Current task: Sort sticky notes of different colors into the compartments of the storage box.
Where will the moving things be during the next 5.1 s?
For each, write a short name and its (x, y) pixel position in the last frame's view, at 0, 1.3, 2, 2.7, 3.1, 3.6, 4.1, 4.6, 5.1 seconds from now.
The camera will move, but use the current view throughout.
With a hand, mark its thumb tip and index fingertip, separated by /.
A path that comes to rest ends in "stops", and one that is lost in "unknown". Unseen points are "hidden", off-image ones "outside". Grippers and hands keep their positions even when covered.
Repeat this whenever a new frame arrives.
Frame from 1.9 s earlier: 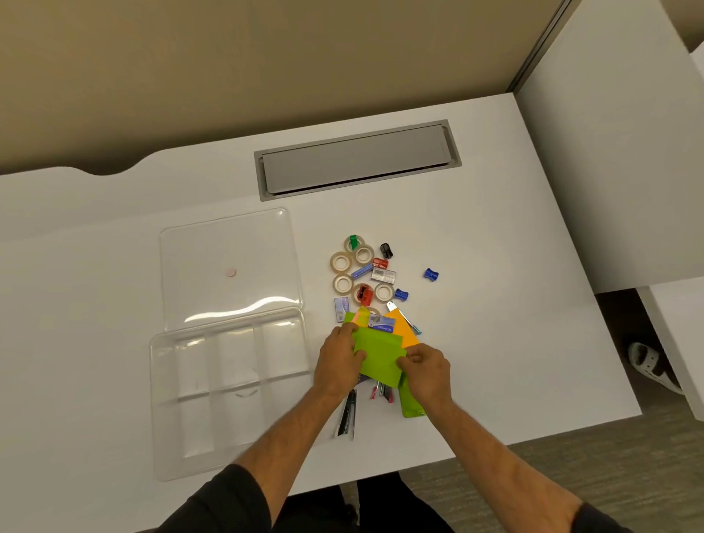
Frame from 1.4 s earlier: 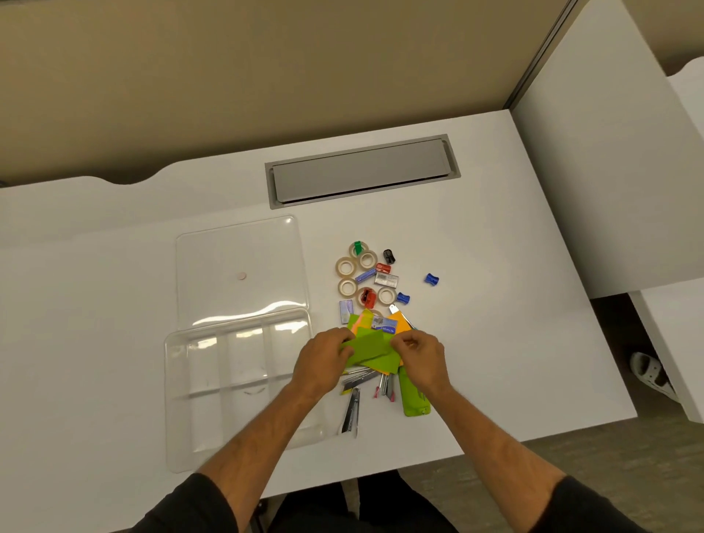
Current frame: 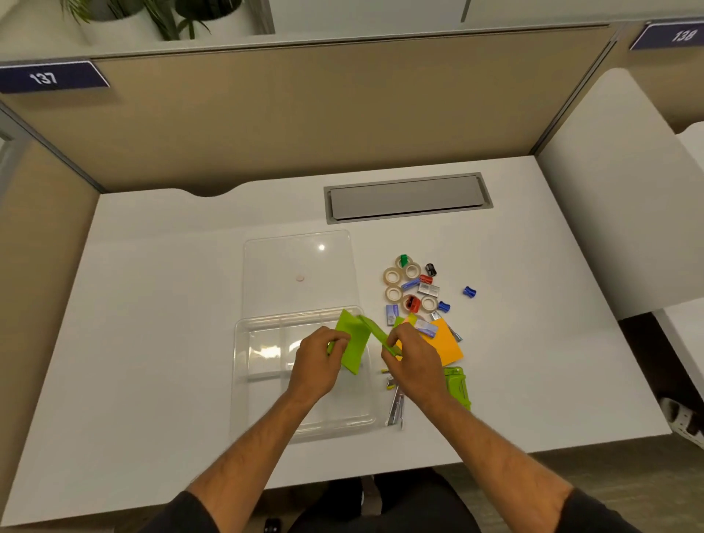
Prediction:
green sticky note pad: (352, 339) (308, 356) (341, 378) (360, 388) stops
green sticky note pad: (377, 333) (345, 396) (345, 406) hidden hidden hidden hidden hidden hidden
orange and yellow sticky note pad: (433, 344) (433, 344) (433, 344) (433, 344) (433, 344) (433, 344) (426, 352) (421, 354) (400, 356)
left hand: (341, 338)/(347, 339) (297, 365)/(294, 332) (321, 377)/(322, 373) (323, 375)/(327, 353) (388, 365)/(385, 342) (414, 356)/(419, 332) (411, 355)/(416, 336) (406, 356)/(407, 351) (383, 362)/(384, 359)
right hand: (384, 352)/(389, 349) (364, 402)/(359, 397) (359, 381)/(357, 381) (369, 390)/(369, 381) (431, 365)/(432, 358) (461, 363)/(459, 356) (472, 361)/(471, 355) (458, 347)/(462, 335) (458, 351)/(456, 349)

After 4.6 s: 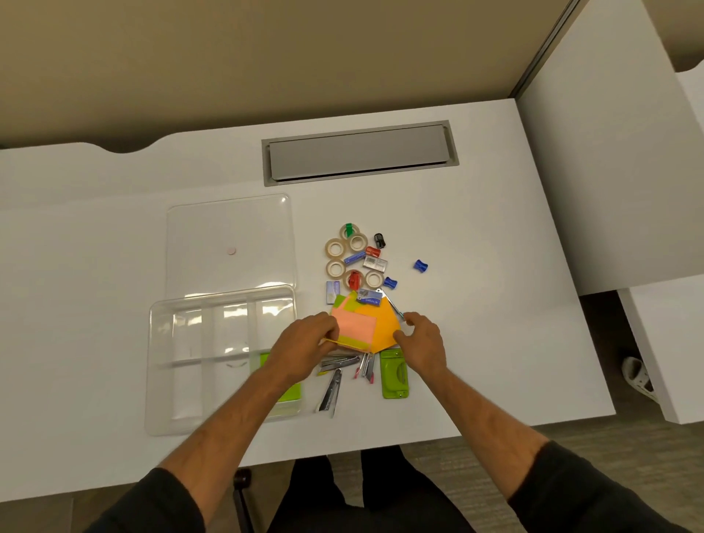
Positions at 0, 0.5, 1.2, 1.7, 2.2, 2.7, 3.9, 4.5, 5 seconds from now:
orange and yellow sticky note pad: (348, 344) (322, 348) (283, 387) (284, 376) hidden hidden hidden hidden hidden
orange sticky note pad: (385, 326) (380, 334) (333, 370) (310, 372) (264, 386) (280, 384) stops
pink sticky note pad: (355, 326) (355, 326) (355, 326) (355, 326) (355, 326) (355, 326) (345, 340) (335, 331) (326, 333)
yellow and pink sticky note pad: hidden (357, 319) (357, 319) (357, 319) (357, 319) (357, 319) (357, 319) (344, 329) (339, 333)
left hand: (331, 346)/(330, 342) (301, 355)/(298, 354) (252, 390)/(255, 392) (253, 379)/(268, 373) (249, 377)/(252, 345) (314, 353)/(322, 330) (330, 327)/(332, 325) (316, 329)/(318, 327) (307, 336)/(310, 332)
right hand: (396, 332)/(405, 317) (393, 339)/(391, 336) (350, 378)/(352, 381) (330, 377)/(332, 379) (289, 393)/(291, 382) (367, 362)/(366, 354) (387, 329)/(387, 321) (366, 332)/(367, 316) (355, 339)/(362, 336)

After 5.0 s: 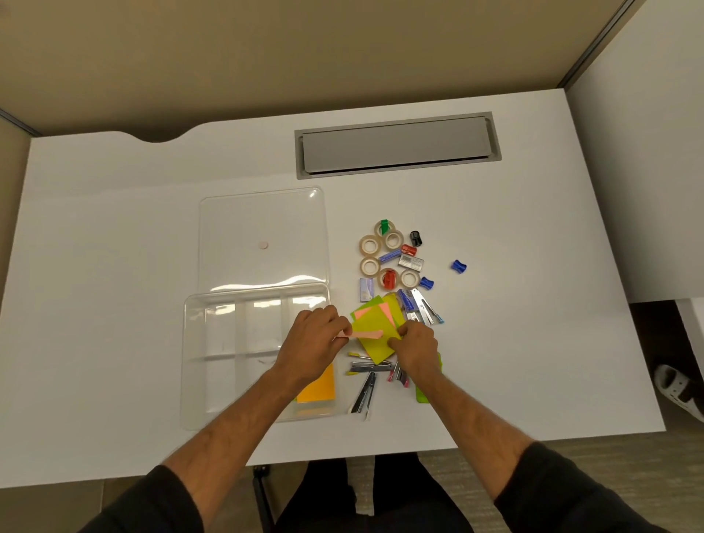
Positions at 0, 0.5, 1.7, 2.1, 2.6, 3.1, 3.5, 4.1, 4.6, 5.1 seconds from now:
pink sticky note pad: (363, 334) (356, 336) (311, 392) (307, 386) (284, 422) (284, 422) hidden hidden hidden hidden
yellow and pink sticky note pad: (375, 334) (370, 338) (361, 353) (342, 356) (298, 363) (307, 374) (305, 382) (316, 386) stops
pink sticky note pad: (386, 312) (386, 312) (386, 312) (386, 312) (386, 312) (386, 312) (386, 312) (386, 312) (383, 328) (384, 328)
left hand: (345, 337)/(347, 333) (338, 339)/(340, 335) (280, 389)/(289, 378) (282, 379)/(298, 361) (297, 363)/(304, 365) (294, 375)/(292, 365) (292, 374)/(286, 345) (354, 347)/(354, 321) (375, 320)/(375, 300) (373, 318)/(371, 308)
right hand: (390, 340)/(397, 338) (384, 342)/(393, 341) (378, 356)/(377, 361) (363, 361)/(359, 364) (292, 404)/(300, 392) (327, 391)/(326, 393) (327, 395)/(321, 398) (397, 363)/(395, 357) (430, 358)/(423, 352) (429, 353)/(423, 347)

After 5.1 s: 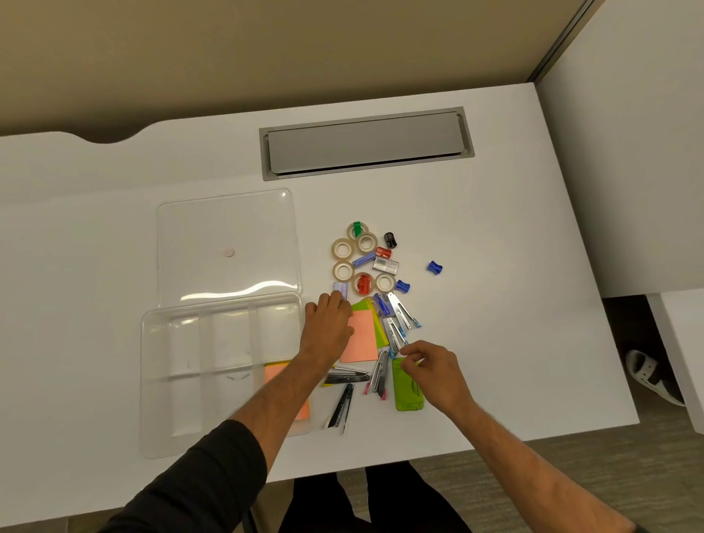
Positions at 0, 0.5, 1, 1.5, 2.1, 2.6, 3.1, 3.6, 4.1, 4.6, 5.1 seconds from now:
pink sticky note pad: (360, 335) (345, 336) (331, 333) (277, 375) (237, 419) (229, 442) (166, 510) (166, 510) hidden hidden hidden
green sticky note pad: (377, 322) (368, 328) (352, 331) (346, 324) (339, 347) (312, 359) (269, 386) (279, 405) (262, 442) (262, 442) hidden
yellow sticky note pad: hidden (376, 314) (371, 315) (349, 352) (342, 370) (316, 384) (258, 383) (238, 381) (264, 389) (279, 391) (286, 397)
left hand: (348, 326)/(345, 315) (340, 334)/(342, 312) (329, 335)/(326, 329) (288, 357)/(290, 358) (264, 418)/(270, 415) (274, 428)/(285, 406) (239, 388)/(245, 379) (204, 395)/(207, 386) (230, 398)/(234, 390) (232, 403)/(236, 388) (232, 399)/(232, 376)
right hand: (406, 361)/(400, 354) (383, 339)/(383, 328) (367, 329)/(375, 327) (361, 329)/(364, 334) (355, 352)/(355, 360) (332, 363)/(333, 372) (293, 389)/(294, 395) (288, 409)/(292, 407) (280, 398)/(277, 396) (292, 403)/(288, 411) (298, 405)/(296, 414)

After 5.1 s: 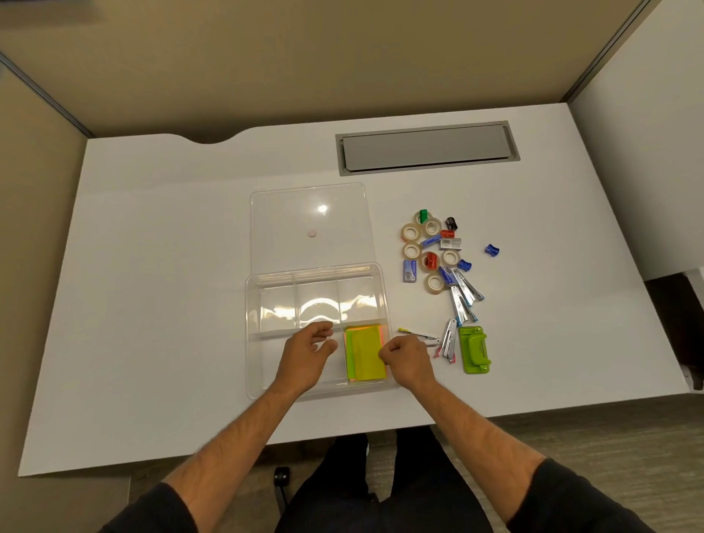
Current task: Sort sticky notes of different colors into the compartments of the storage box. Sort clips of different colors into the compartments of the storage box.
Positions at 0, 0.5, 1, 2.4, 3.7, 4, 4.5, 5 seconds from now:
small green clip: (424, 217) (424, 217) (424, 217) (427, 215) (442, 239) (417, 254) (398, 283) (331, 344)
small blue clip: (492, 251) (492, 251) (492, 251) hidden (474, 260) (465, 263) (440, 276) (373, 331)
small blue clip: (464, 265) (464, 265) (464, 265) (464, 265) (462, 263) (460, 265) (428, 275) (360, 329)
left hand: (334, 343)/(333, 324) (363, 327)/(361, 307) (432, 288)/(431, 270) (419, 219)/(424, 209) (442, 240)/(447, 238) (424, 259)/(422, 251) (405, 285)/(401, 289) (335, 349)/(332, 347)
right hand: (385, 356)/(383, 363) (416, 338)/(412, 337) (477, 297)/(473, 292) (493, 242)/(488, 240) (471, 262)/(472, 262) (471, 267)/(470, 266) (432, 281)/(432, 272) (360, 338)/(361, 329)

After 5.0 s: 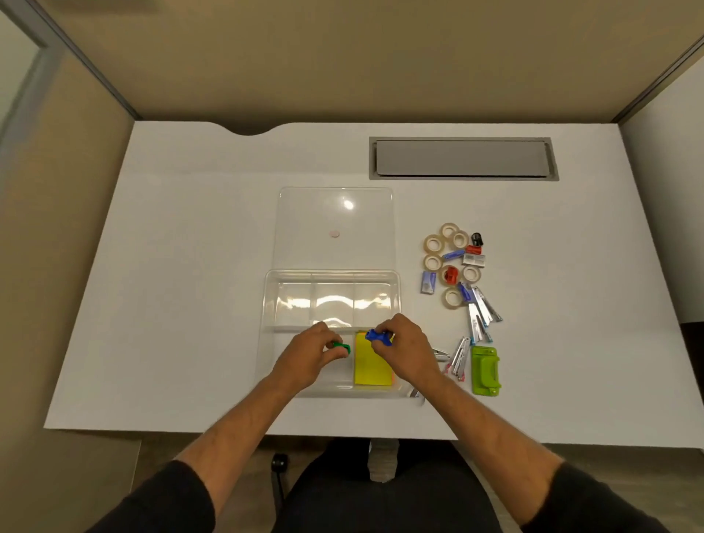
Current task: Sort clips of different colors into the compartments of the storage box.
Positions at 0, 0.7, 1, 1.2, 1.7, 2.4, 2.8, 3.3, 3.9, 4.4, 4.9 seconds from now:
small green clip: (342, 346) (328, 367) hidden hidden hidden hidden hidden hidden hidden hidden hidden
small blue clip: (385, 339) (362, 361) (353, 356) (348, 355) (365, 362) (357, 358) (344, 354) (350, 350) hidden hidden hidden
small blue clip: (373, 335) (354, 358) (347, 355) (341, 354) (339, 356) (332, 357) (327, 357) hidden hidden hidden hidden
left hand: (346, 352)/(343, 349) (327, 364)/(326, 354) (342, 363)/(343, 338) (339, 358)/(340, 347) (333, 348)/(332, 349) (336, 350)/(342, 337) (346, 358)/(347, 350) (347, 347)/(334, 351) (433, 290)/(427, 275) (458, 280)/(463, 263) (447, 283)/(458, 269)
right hand: (372, 344)/(374, 335) (356, 364)/(358, 355) (347, 361)/(349, 352) (342, 360)/(345, 349) (362, 370)/(367, 362) (360, 365)/(355, 346) (348, 360)/(355, 318) (392, 356)/(388, 330) (457, 302)/(453, 288) (480, 270)/(488, 238) (479, 245)/(484, 226)

